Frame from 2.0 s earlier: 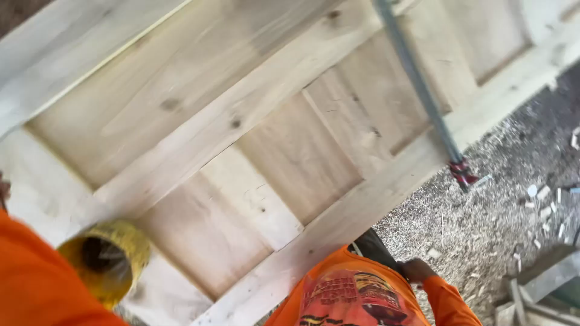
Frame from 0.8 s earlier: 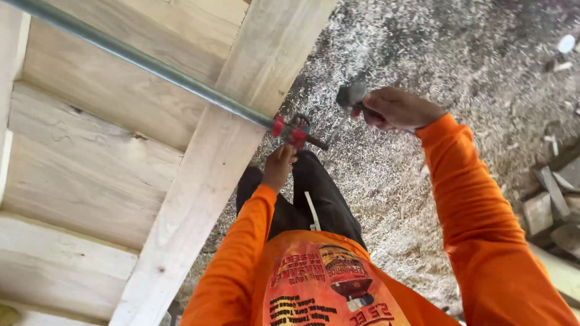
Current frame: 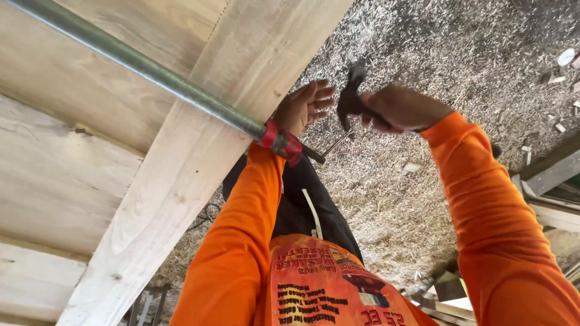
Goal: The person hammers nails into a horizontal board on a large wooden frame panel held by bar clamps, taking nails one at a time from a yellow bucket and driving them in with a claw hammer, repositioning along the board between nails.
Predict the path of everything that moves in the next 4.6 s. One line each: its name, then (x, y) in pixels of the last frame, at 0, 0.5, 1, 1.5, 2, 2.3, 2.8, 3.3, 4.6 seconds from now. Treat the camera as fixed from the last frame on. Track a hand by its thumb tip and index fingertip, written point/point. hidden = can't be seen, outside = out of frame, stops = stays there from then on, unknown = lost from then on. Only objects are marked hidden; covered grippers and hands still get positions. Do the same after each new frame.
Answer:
black claw hammer: (372, 110) (369, 107) (355, 112) (324, 135) (331, 142) (349, 147) (354, 164) (437, 154) (367, 111)
pipe clamp screw handle: (326, 154) (326, 154) (325, 166) (351, 126) (359, 91) (366, 105) (369, 101) hidden (358, 139)
left hand: (311, 82)/(328, 82) (315, 72)/(338, 67) (340, 83)/(345, 76) (293, 112)/(300, 124) (302, 123)/(305, 138) (336, 120)/(322, 109) (326, 143)/(313, 134) (420, 120)/(400, 112) (353, 66)/(345, 65)
right hand: (365, 99)/(370, 127) (352, 88)/(363, 124) (343, 106)/(359, 118) (329, 146)/(333, 152) (336, 157)/(347, 161) (345, 177)/(352, 182) (370, 200)/(371, 180) (465, 183)/(469, 178) (388, 123)/(382, 137)

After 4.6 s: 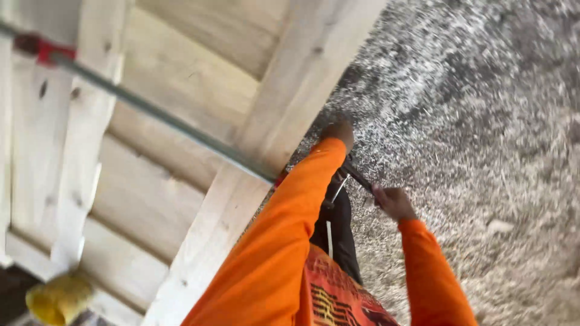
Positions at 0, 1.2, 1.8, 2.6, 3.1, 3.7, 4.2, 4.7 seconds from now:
black claw hammer: (357, 177) (327, 129) (320, 152) (369, 272) (293, 239) (239, 216) (208, 205) (233, 147)
pipe clamp screw handle: (333, 197) (245, 171) stops
left hand: (348, 138)/(345, 137) (200, 141)/(182, 132) (206, 140)/(196, 133) (190, 210)/(162, 184) (189, 208)/(162, 183) (191, 209)/(166, 183) (189, 215)/(165, 189) (146, 188)/(137, 183)
right hand: (370, 189)/(372, 203) (337, 137)/(326, 147) (321, 164)/(305, 182) (381, 267)/(364, 268) (295, 224)/(288, 232) (245, 214)/(236, 230) (207, 207)/(210, 222) (234, 158)/(238, 172)

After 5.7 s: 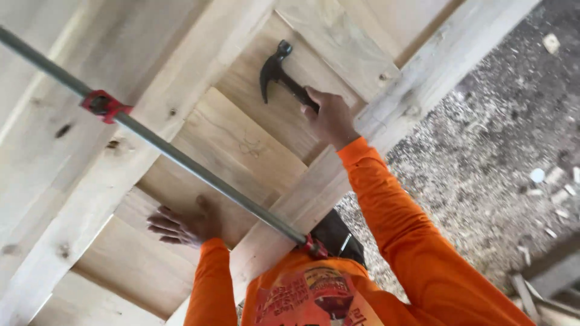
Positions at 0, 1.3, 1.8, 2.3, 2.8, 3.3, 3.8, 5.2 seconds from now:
black claw hammer: (295, 89) (341, 149) (352, 171) (302, 221) (388, 228) (412, 191) (417, 195) (408, 255)
pipe clamp screw handle: (343, 248) (343, 248) (343, 248) (343, 248) (343, 248) (343, 248) (416, 233) (442, 220)
left hand: (200, 195)/(156, 208) (203, 188)/(161, 203) (208, 191)/(180, 179) (211, 179)/(180, 164) (231, 178)/(204, 157) (346, 211)/(347, 213) (396, 169)/(404, 164) (386, 241)/(379, 254)
right hand: (303, 108)/(306, 87) (351, 148)/(341, 162) (356, 176)/(350, 182) (307, 231)/(312, 235) (389, 235)/(391, 248) (407, 191)/(414, 192) (415, 196)/(421, 198) (415, 268)/(417, 274)

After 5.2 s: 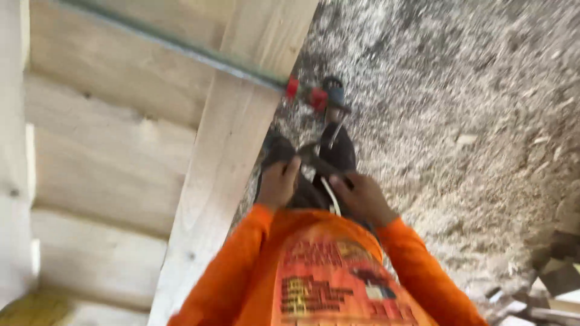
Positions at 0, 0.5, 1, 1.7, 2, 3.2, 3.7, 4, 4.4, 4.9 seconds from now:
black claw hammer: (326, 169) (289, 188) (293, 217) (295, 129) (295, 144) (318, 112) (355, 58) (389, 24) (282, 14) outside
pipe clamp screw handle: (343, 118) (289, 133) (283, 173) (250, 169) (257, 170) (296, 159) (267, 155) stops
left hand: (295, 158)/(296, 174) (257, 170)/(250, 170) (268, 177)/(253, 180) (271, 85)/(254, 101) (257, 94)/(241, 114) (297, 78)/(281, 86) outside outside (125, 20)/outside (134, 40)/(69, 8)
right hand: (331, 182)/(342, 189) (315, 221)/(328, 213) (321, 244)/(326, 234) (336, 158)/(340, 148) (333, 157)/(340, 151) (343, 98)/(356, 118) (354, 89)/(374, 100) (402, 27)/(371, 42) outside/(278, 11) outside

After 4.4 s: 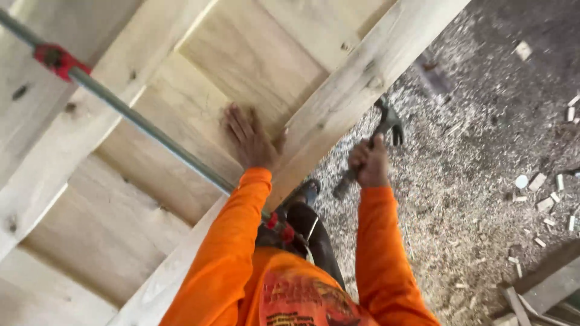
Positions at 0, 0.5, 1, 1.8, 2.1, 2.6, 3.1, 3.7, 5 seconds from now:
black claw hammer: (373, 140) (410, 119) (500, 137) (533, 49) outside outside outside outside hidden
left hand: (288, 128)/(251, 104) (285, 137)/(250, 111) (352, 89)/(310, 67) (351, 98)/(307, 87) (340, 96)/(298, 84) (279, 59)/(241, 75) (287, 56)/(254, 69) (322, 67)/(291, 87) (365, 99)/(334, 99)
right hand: (386, 128)/(372, 139) (422, 108)/(404, 119) (515, 126)/(503, 133) (534, 46)/(514, 71) outside unknown

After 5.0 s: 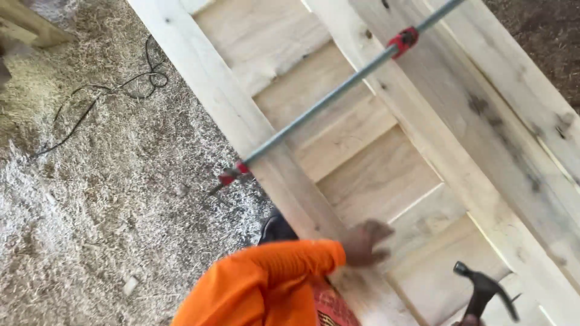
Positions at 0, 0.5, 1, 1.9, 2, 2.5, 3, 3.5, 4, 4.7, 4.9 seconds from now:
black claw hammer: hidden hidden outside (319, 116) (347, 79) outside outside (483, 29) (424, 56) (348, 83) (337, 92)
left hand: (387, 259)/(395, 232) outside outside outside outside outside outside outside outside outside outside

